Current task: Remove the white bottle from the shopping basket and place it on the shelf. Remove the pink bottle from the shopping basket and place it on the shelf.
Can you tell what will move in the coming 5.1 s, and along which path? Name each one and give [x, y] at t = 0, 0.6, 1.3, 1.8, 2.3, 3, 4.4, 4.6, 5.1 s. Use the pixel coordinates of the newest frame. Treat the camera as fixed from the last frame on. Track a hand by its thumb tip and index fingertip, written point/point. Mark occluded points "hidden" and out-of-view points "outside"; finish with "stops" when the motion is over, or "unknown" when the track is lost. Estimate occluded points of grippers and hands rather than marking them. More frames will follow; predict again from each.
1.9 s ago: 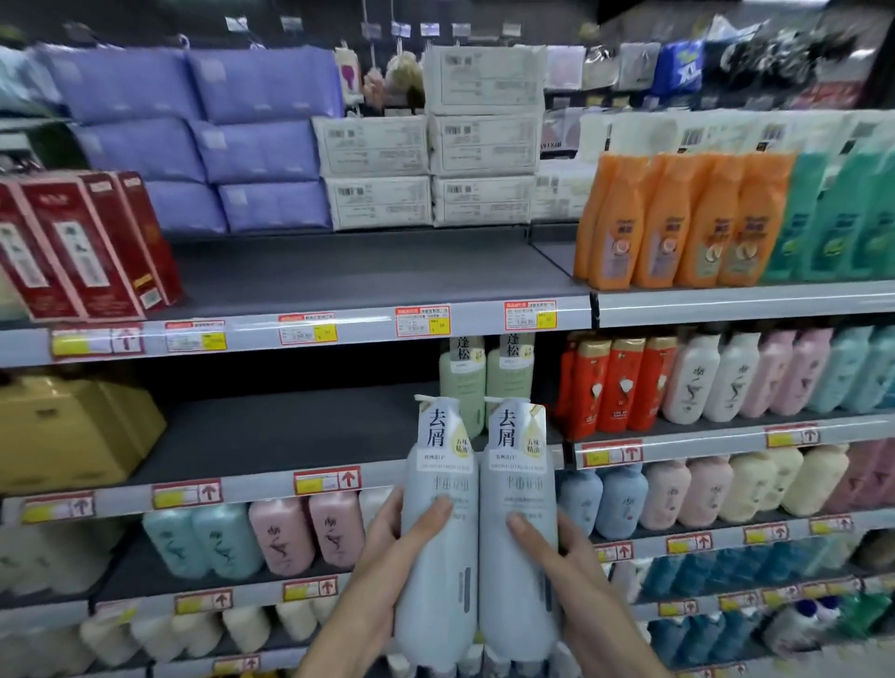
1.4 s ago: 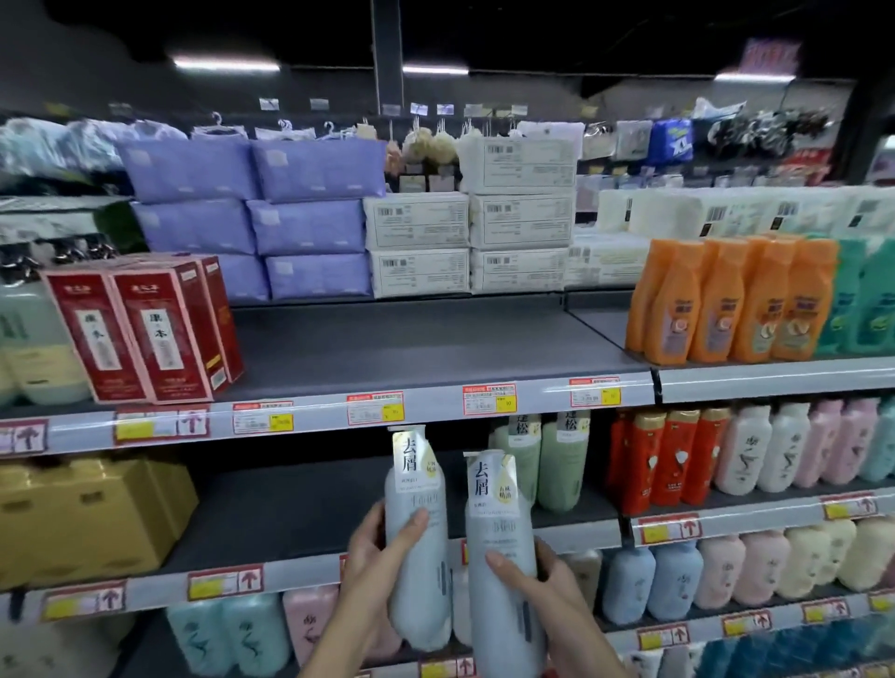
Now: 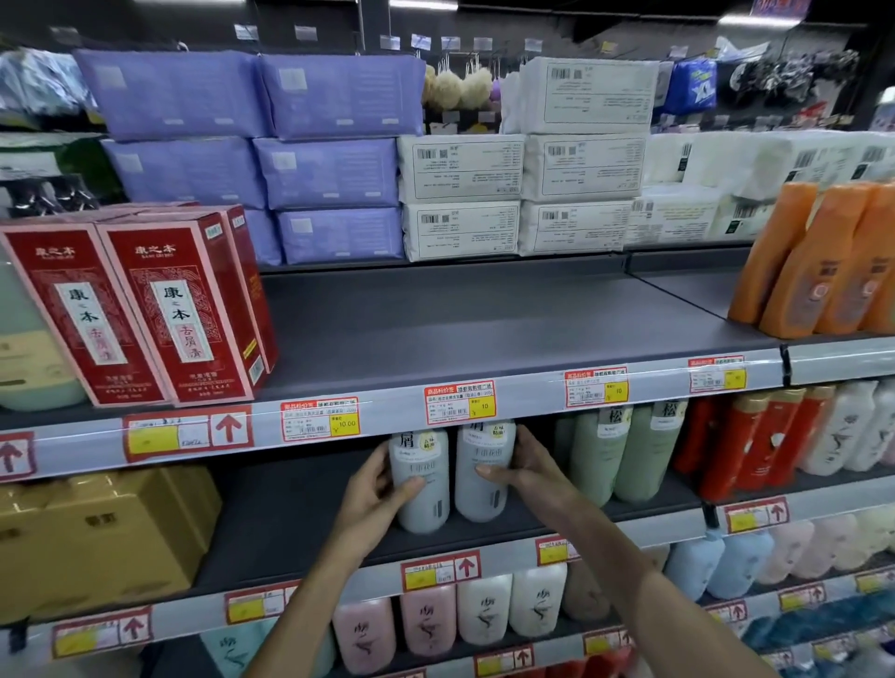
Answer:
left hand: [423, 481]/[408, 437] [428, 524]/[409, 483] [441, 482]/[408, 455] [499, 537]/[492, 480] [711, 580]/[658, 531] outside outside outside outside
right hand: [478, 477]/[488, 437] [478, 510]/[491, 470] [485, 506]/[525, 459] [692, 546]/[629, 520] outside/[811, 586] outside outside outside outside

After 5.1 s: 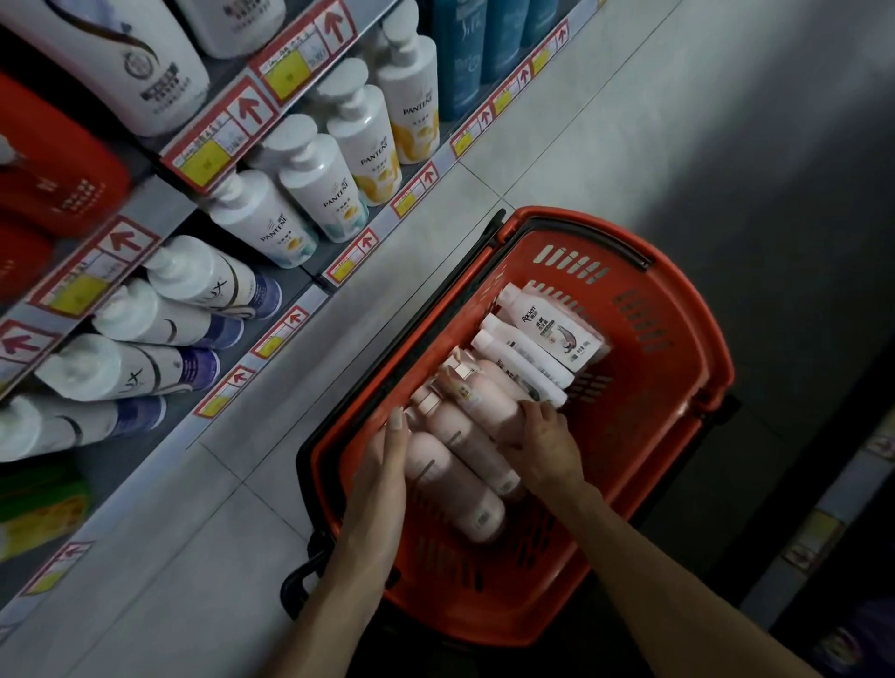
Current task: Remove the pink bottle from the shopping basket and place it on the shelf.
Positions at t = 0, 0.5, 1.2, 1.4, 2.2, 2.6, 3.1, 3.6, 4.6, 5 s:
pink pump bottle: [489, 404] [526, 416] [530, 430] [538, 449] [338, 458] [337, 476] [338, 471] [344, 475] hidden hidden
pink pump bottle: [468, 443] [468, 443] hidden hidden [466, 435] [464, 433] [462, 432] [486, 446] hidden hidden
left hand: [397, 408]/[417, 400] [448, 397]/[452, 390] [607, 446]/[510, 397] [580, 455]/[524, 409] [351, 459]/[343, 414] [350, 476]/[342, 434] [351, 473]/[343, 430] [363, 465]/[349, 431] unknown
right hand: [496, 445]/[519, 405] [511, 442]/[533, 410] [499, 503]/[535, 456] [513, 503]/[534, 450] [490, 477]/[506, 450] [476, 474]/[500, 444] [470, 469]/[499, 435] [476, 477]/[508, 448] unknown

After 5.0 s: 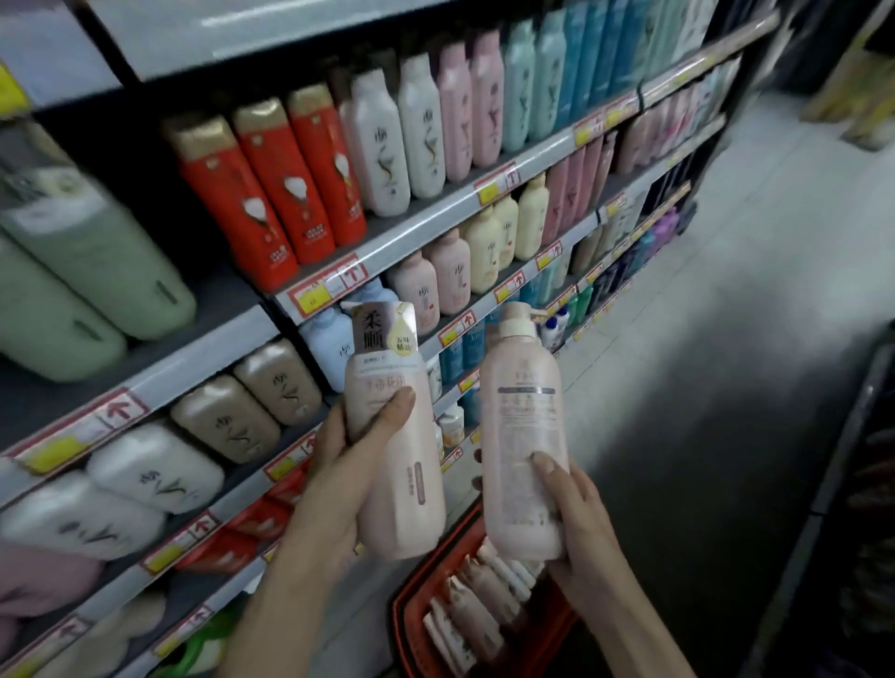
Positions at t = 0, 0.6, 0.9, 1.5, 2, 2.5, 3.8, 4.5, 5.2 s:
pink pump bottle: [394, 440] [221, 502] outside outside outside outside outside outside outside
pink pump bottle: [524, 440] [398, 505] outside outside outside outside outside outside outside
left hand: [409, 401]/[388, 380] [76, 497]/[122, 440] outside unknown
right hand: [526, 469]/[510, 445] [439, 472]/[343, 500] unknown

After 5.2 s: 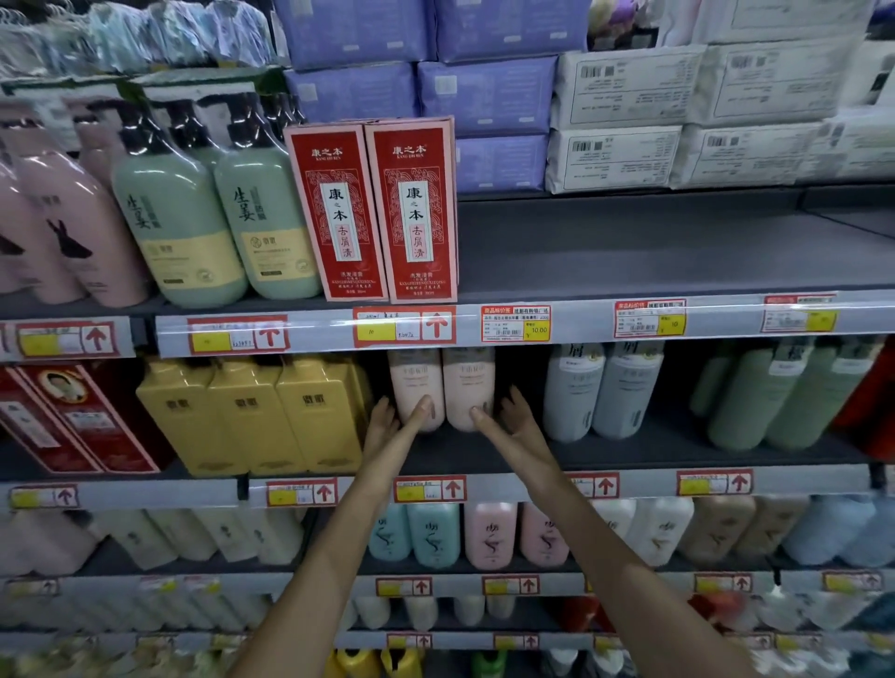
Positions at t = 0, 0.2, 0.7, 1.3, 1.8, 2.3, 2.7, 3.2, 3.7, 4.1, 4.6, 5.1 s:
left hand: [428, 398]/[387, 391] [383, 404]/[388, 397] [367, 409]/[384, 404] [441, 433]/[383, 404] [554, 502]/[520, 456] outside/[779, 658] outside outside outside outside outside outside
right hand: [471, 412]/[511, 384] [508, 406]/[517, 389] [513, 405]/[507, 397] [465, 434]/[506, 402] [646, 528]/[629, 503] outside outside outside outside outside outside outside

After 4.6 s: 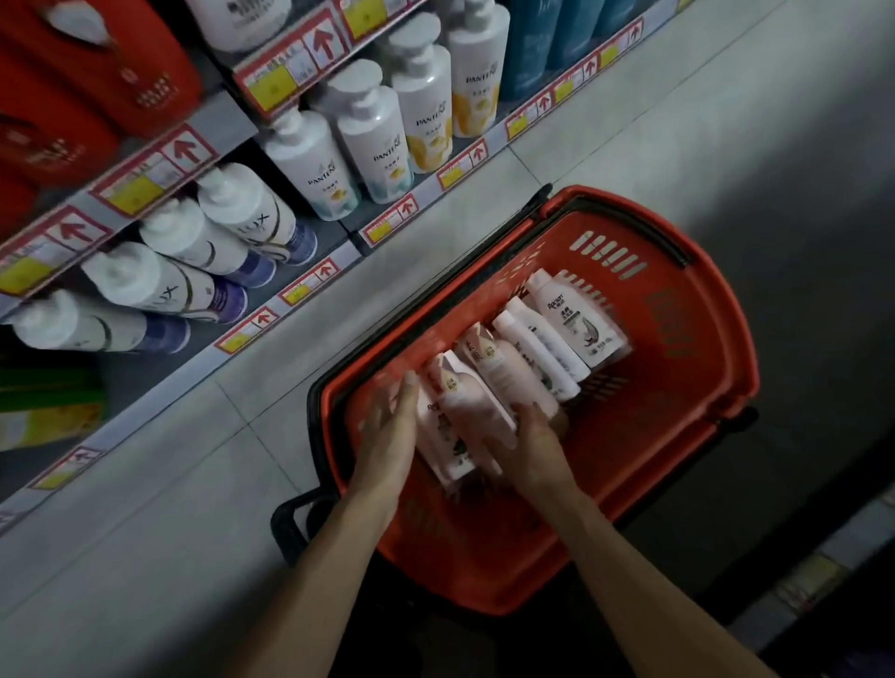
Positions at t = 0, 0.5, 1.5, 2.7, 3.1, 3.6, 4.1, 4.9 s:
pink pump bottle: [473, 414] [468, 406] [455, 408] [426, 431] [431, 426] [417, 425] [409, 424] hidden
pink pump bottle: [513, 377] [513, 377] [513, 377] [493, 365] [489, 382] [519, 382] [576, 392] hidden
left hand: [412, 361]/[397, 367] [410, 348]/[419, 354] [493, 401]/[478, 377] [451, 418]/[438, 398] [466, 412]/[446, 393] [451, 406]/[427, 379] [443, 393]/[422, 363] unknown
right hand: [483, 437]/[513, 411] [461, 426]/[496, 407] [492, 423]/[504, 384] [480, 383]/[496, 337] [483, 408]/[496, 366] [503, 411]/[516, 369] [585, 359]/[577, 333] unknown

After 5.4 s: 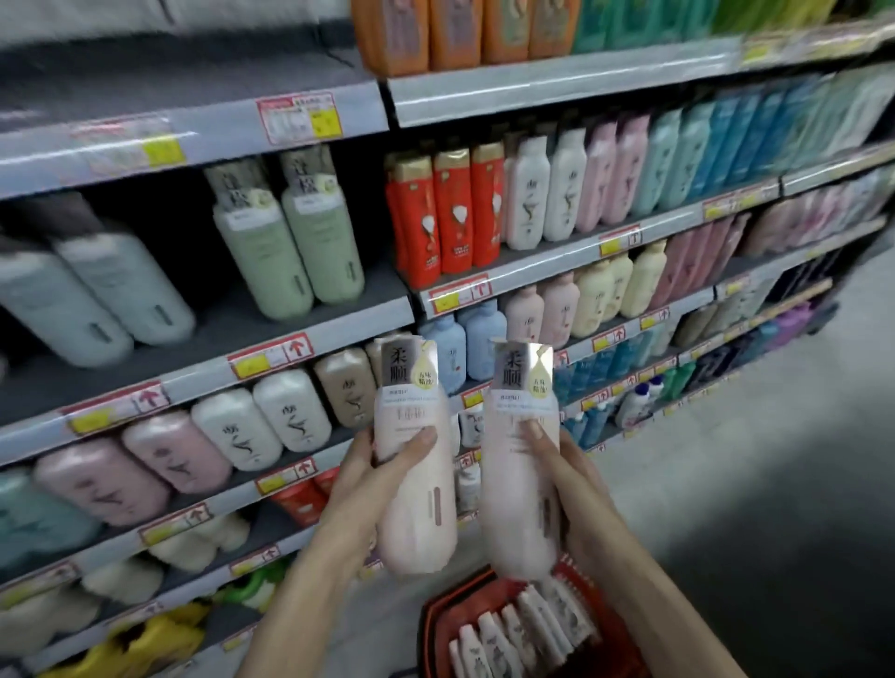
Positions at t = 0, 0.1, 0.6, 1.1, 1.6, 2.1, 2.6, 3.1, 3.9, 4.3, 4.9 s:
pink pump bottle: [414, 464] [399, 461] [108, 520] outside outside outside outside outside outside stops
pink pump bottle: [520, 468] [515, 462] [307, 498] outside outside outside outside outside outside stops
left hand: [433, 435]/[412, 415] [420, 431]/[399, 408] [159, 493]/[138, 435] outside outside outside outside outside outside outside outside
right hand: [528, 425]/[513, 416] [519, 419]/[505, 406] [298, 451]/[291, 426] outside outside outside outside outside outside outside outside

